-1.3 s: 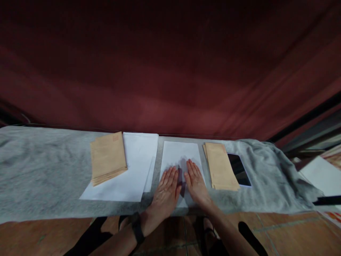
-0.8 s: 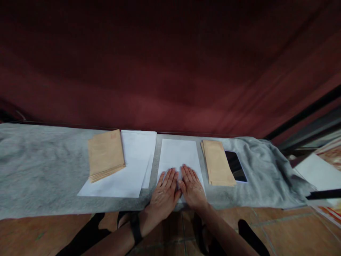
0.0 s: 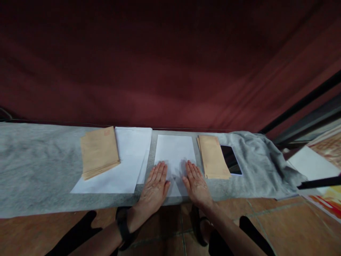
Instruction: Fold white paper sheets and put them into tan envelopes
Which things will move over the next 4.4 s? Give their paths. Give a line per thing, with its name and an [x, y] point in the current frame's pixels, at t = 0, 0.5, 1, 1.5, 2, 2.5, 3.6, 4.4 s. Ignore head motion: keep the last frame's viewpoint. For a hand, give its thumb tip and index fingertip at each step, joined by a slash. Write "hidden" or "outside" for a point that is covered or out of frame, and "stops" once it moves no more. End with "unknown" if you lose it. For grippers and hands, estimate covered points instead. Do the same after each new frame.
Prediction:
left hand: [169, 183]/[168, 167] [178, 205]/[182, 184] [178, 213]/[185, 187] [176, 217]/[185, 191] [171, 182]/[173, 167] [172, 181]/[168, 165] [173, 181]/[167, 164] [174, 175]/[171, 161]
right hand: [183, 179]/[185, 164] [180, 182]/[176, 169] [182, 173]/[179, 162] [184, 170]/[181, 159] [175, 182]/[176, 167] [182, 182]/[188, 167] [194, 191]/[200, 174] [180, 176]/[184, 162]

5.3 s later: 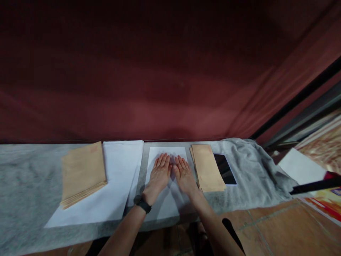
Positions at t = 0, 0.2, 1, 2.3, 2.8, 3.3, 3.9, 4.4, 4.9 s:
left hand: [168, 168]/[169, 156] [167, 164]/[169, 154] [160, 156]/[156, 149] [160, 155]/[153, 149] [163, 165]/[162, 155] [156, 166]/[153, 157] [165, 179]/[164, 167] [159, 180]/[155, 168] [166, 200]/[169, 184]
right hand: [175, 168]/[176, 159] [171, 163]/[171, 156] [176, 155]/[180, 149] [177, 155]/[183, 149] [170, 163]/[173, 154] [179, 164]/[182, 155] [173, 174]/[175, 163] [180, 177]/[185, 166] [168, 196]/[170, 181]

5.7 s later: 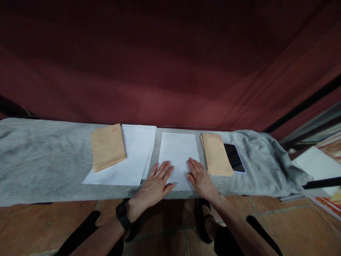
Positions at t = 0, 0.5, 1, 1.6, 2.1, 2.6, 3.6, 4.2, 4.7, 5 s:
left hand: [174, 186]/[174, 169] [179, 192]/[183, 176] [166, 192]/[176, 178] [159, 171]/[164, 169] [163, 153]/[162, 154] [162, 163]/[163, 153] [171, 166]/[174, 155] [170, 163]/[167, 153] [157, 158]/[158, 147] [157, 159]/[160, 151]
right hand: [188, 175]/[188, 162] [181, 180]/[180, 167] [192, 176]/[187, 165] [205, 171]/[194, 163] [201, 159]/[199, 162] [199, 163]/[200, 154] [183, 163]/[184, 153] [180, 161]/[183, 151] stops

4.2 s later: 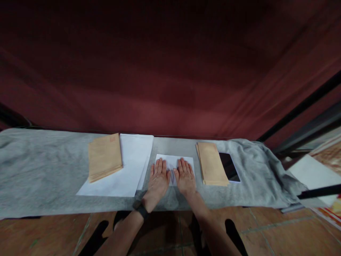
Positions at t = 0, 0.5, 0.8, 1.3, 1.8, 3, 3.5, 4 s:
left hand: [167, 172]/[164, 162] [154, 167]/[155, 157] [154, 169]/[157, 160] [170, 171]/[172, 161] [167, 169]/[163, 159] [170, 167]/[170, 158] [164, 170]/[160, 159] [169, 182]/[171, 168]
right hand: [176, 170]/[179, 161] [178, 169]/[182, 160] [178, 170]/[181, 160] [174, 169]/[174, 160] [179, 168]/[186, 159] [177, 165]/[180, 157] [180, 169]/[187, 159] [173, 179]/[174, 167]

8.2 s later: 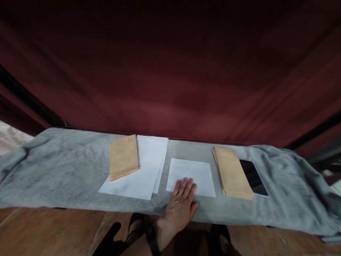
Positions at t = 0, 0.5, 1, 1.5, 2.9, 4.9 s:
left hand: [197, 205]/[197, 186] [197, 205]/[197, 187] [193, 187]/[193, 175] [188, 178]/[192, 165] [184, 178]/[183, 166] [174, 174]/[171, 157]

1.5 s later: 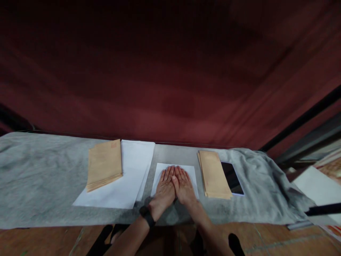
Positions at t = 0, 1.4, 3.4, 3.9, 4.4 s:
left hand: [173, 183]/[178, 170] [169, 184]/[168, 171] [158, 181]/[156, 164] [158, 182]/[158, 167] [173, 194]/[177, 178]
right hand: [174, 179]/[175, 169] [177, 185]/[182, 172] [194, 181]/[195, 175] [196, 191]/[195, 184] [174, 192]/[175, 178]

